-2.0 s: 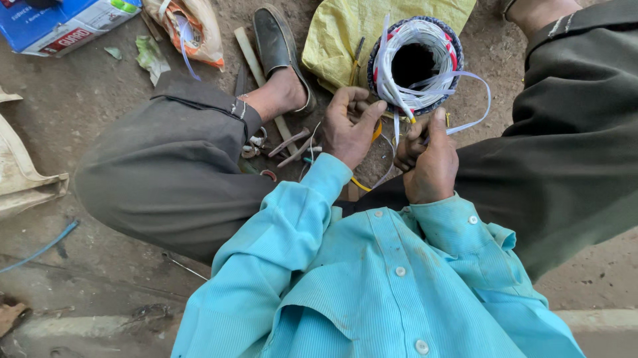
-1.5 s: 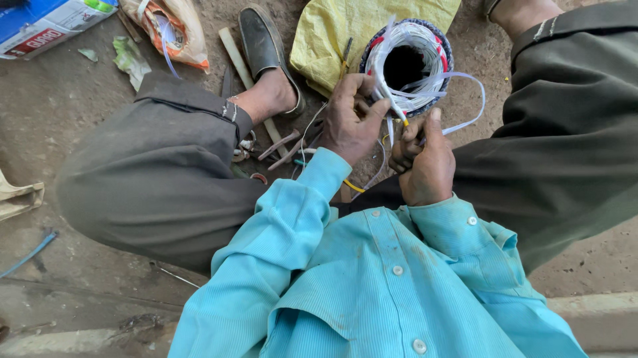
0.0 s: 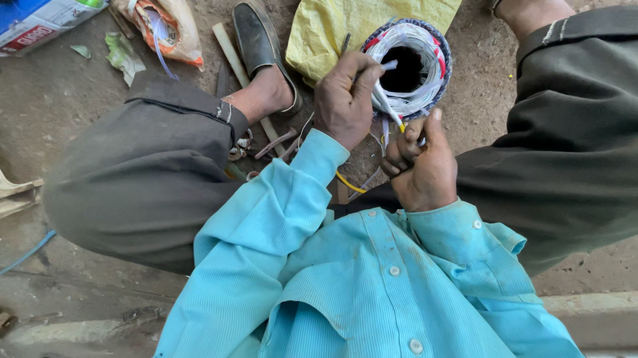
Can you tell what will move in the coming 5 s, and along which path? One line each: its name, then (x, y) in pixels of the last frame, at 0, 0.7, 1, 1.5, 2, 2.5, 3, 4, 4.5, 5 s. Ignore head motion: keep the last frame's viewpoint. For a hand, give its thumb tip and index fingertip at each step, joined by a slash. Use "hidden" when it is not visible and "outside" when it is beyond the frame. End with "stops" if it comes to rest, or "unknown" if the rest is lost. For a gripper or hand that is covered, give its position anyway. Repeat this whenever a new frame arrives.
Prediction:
pale plastic binding strip: (389, 67) (365, 120) (377, 119) (408, 85) (438, 58) (425, 54) (343, 172) (392, 102) (397, 101) (403, 93)
left hand: (376, 67)/(372, 71) (356, 133)/(353, 134) (376, 109)/(386, 85) (394, 97)/(397, 96) (408, 93)/(398, 85) (403, 92)/(394, 83) (303, 222)/(300, 220) (379, 109)/(398, 87) (386, 115)/(398, 85) (391, 93)/(396, 84)
right hand: (441, 110)/(416, 137) (457, 61)/(430, 97) (460, 40)/(430, 80) (467, 16)/(436, 57) (415, 119)/(463, 90) (391, 101)/(446, 68) (390, 96)/(449, 67) (377, 110)/(436, 82) (379, 109)/(437, 80) (383, 108)/(438, 82)

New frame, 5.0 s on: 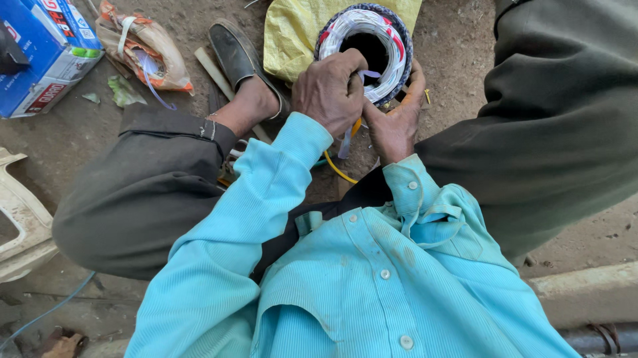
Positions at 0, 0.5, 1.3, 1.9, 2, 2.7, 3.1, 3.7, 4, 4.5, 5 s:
motor stator with white windings: (365, 54) (371, 55) (368, 54) (361, 48) (361, 45) (362, 43) (363, 43) (362, 41) (394, 21) (377, 24) (360, 27)
pale plastic binding strip: (368, 75) (360, 77) (351, 110) (352, 118) (355, 122) (346, 105) (349, 110) (354, 95) (371, 73) (397, 37) (421, 5)
left hand: (355, 77)/(359, 67) (351, 55)/(361, 35) (331, 122)/(343, 135) (330, 90)/(343, 116) (333, 90)/(347, 116) (347, 113)/(354, 142) (355, 120)/(355, 149) (371, 111)/(365, 132) outside/(379, 5) outside (368, 66)/(368, 57)
right hand: (356, 94)/(409, 56) (352, 97)/(409, 57) (357, 93)/(413, 53) (374, 102)/(385, 57) (371, 107)/(362, 67) (358, 101)/(348, 74) (375, 77)/(362, 66) (382, 62)/(371, 65) (387, 101)/(383, 94) (375, 63)/(357, 48) (370, 53)/(376, 67)

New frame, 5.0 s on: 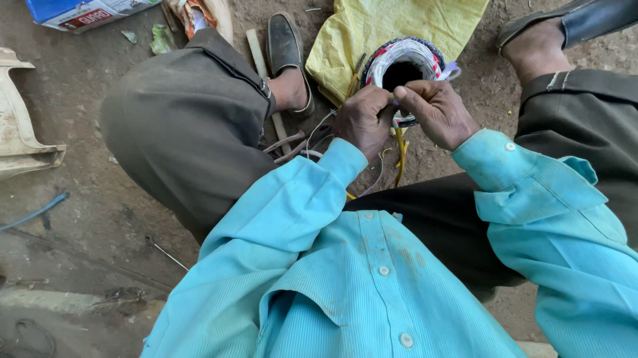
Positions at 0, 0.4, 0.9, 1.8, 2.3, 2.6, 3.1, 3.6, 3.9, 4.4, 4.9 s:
pale plastic binding strip: (449, 73) (437, 39) (438, 64) (414, 56) (412, 45) (387, 113) (387, 104) (386, 109) (389, 98) (393, 95) (392, 32)
left hand: (392, 104)/(395, 97) (380, 119)/(377, 116) (380, 108)/(382, 106) (377, 90)/(381, 93) (382, 115)/(375, 111) (400, 118)/(380, 113) (393, 106)/(382, 118) (381, 125)/(367, 135) (391, 114)/(386, 115) (375, 91)/(384, 110) (387, 105)/(375, 125)
right hand: (398, 94)/(398, 108) (397, 107)/(397, 103) (386, 101)/(382, 107) (394, 107)/(382, 93) (395, 105)/(386, 100) (383, 104)/(379, 101) (391, 103)/(385, 97) (396, 90)/(401, 86) (398, 89)/(413, 87) (404, 79)/(400, 91) (377, 77)/(388, 94)

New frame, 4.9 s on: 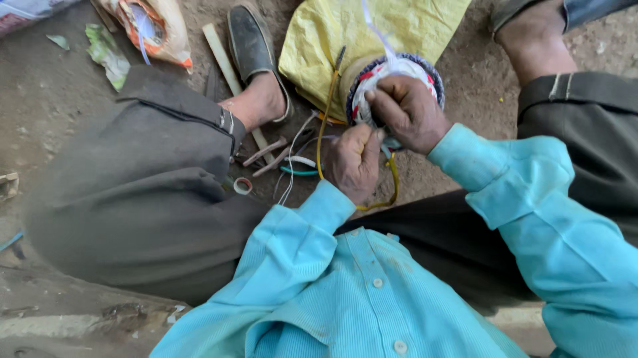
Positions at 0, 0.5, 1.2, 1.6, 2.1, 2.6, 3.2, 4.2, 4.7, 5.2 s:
motor stator with white windings: (392, 92) (395, 90) (395, 90) (395, 90) (395, 90) (384, 94) (396, 106) stops
pale plastic binding strip: (381, 42) (384, 123) (397, 117) (404, 117) (392, 135) (466, 111) (401, 119) hidden hidden hidden
left hand: (379, 127)/(367, 147) (373, 116)/(370, 138) (374, 132)/(364, 125) (370, 137)/(363, 139) (388, 117)/(382, 132) (390, 122)/(384, 135) (395, 106)/(386, 125) (381, 139)/(388, 138) (394, 121)/(387, 116) (398, 125)/(391, 119)
right hand: (366, 96)/(379, 112) (391, 92)/(402, 114) (427, 114)/(415, 109) (443, 110)/(431, 122) (430, 99)/(424, 115) (387, 78)/(393, 99) (403, 123)/(400, 107) (384, 127)/(368, 122) (381, 127)/(379, 120) (385, 134)/(387, 134)

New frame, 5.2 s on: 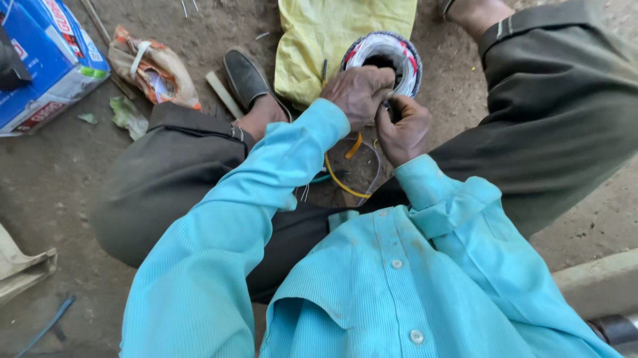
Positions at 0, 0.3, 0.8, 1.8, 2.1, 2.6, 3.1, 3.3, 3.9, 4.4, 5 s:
motor stator with white windings: (381, 66) (381, 66) (381, 66) (381, 66) (381, 66) (381, 66) (384, 77) (381, 78) (383, 71) (384, 78) (383, 80)
pale plastic binding strip: hidden (387, 107) (391, 109) (374, 99) (372, 103) (369, 108) (381, 101) (373, 104) (372, 128) (364, 111) (358, 108)
pink-handled pliers: (289, 165) (289, 165) (289, 165) (289, 165) (289, 165) (289, 165) (289, 165) (289, 165) (284, 166) (303, 167) (335, 153)
left hand: (389, 91)/(382, 90) (391, 93)/(383, 91) (390, 87)/(384, 90) (372, 103)/(367, 99) (375, 102)/(367, 99) (350, 108)/(339, 110) (376, 87)/(369, 93) (313, 126)/(311, 129) (303, 169)/(288, 162) (318, 196)/(316, 189) (334, 184)/(312, 152)
right hand: (380, 102)/(382, 104) (381, 105)/(385, 110) (382, 103)/(394, 106) (384, 95)/(381, 98) (380, 102)/(379, 105) (379, 108)/(383, 113) (384, 102)/(389, 108) (389, 104)/(394, 109) (391, 125)/(394, 128) (384, 111)/(388, 117) (380, 108)/(383, 113)

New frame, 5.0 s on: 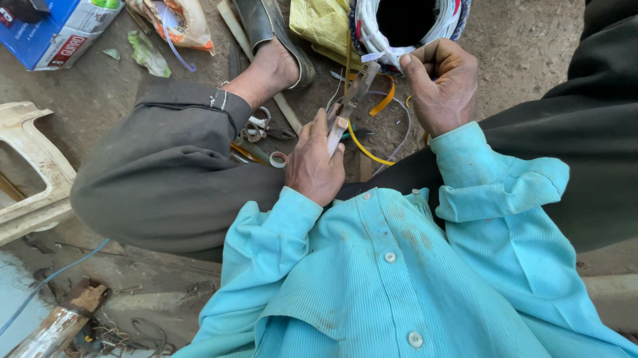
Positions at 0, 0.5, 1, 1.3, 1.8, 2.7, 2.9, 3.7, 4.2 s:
motor stator with white windings: (407, 20) (407, 20) (408, 10) outside (406, 4) outside outside outside hidden
pale plastic binding strip: (379, 56) (383, 56) (396, 58) (404, 65) (406, 102) (383, 37) (385, 32) hidden hidden
pink-handled pliers: (345, 111) (344, 104) (347, 102) (330, 96) (320, 126) (297, 108) (261, 116) (285, 115) (298, 115)
left hand: (340, 147)/(320, 107) (342, 136)/(325, 123) (344, 144)/(331, 135) (302, 107)/(286, 98) (288, 102)/(267, 84) (302, 118)/(293, 111) (318, 103)/(308, 89) (136, 115)/(133, 109) (262, 163)/(256, 167)
right hand: (407, 57)/(411, 64) (402, 57)/(407, 67) (412, 71)/(424, 80) (424, 62)/(431, 87) (413, 129)/(442, 119) (390, 48)/(390, 27) (394, 45)/(392, 25) (410, 40)/(413, 7) (467, 12)/outside

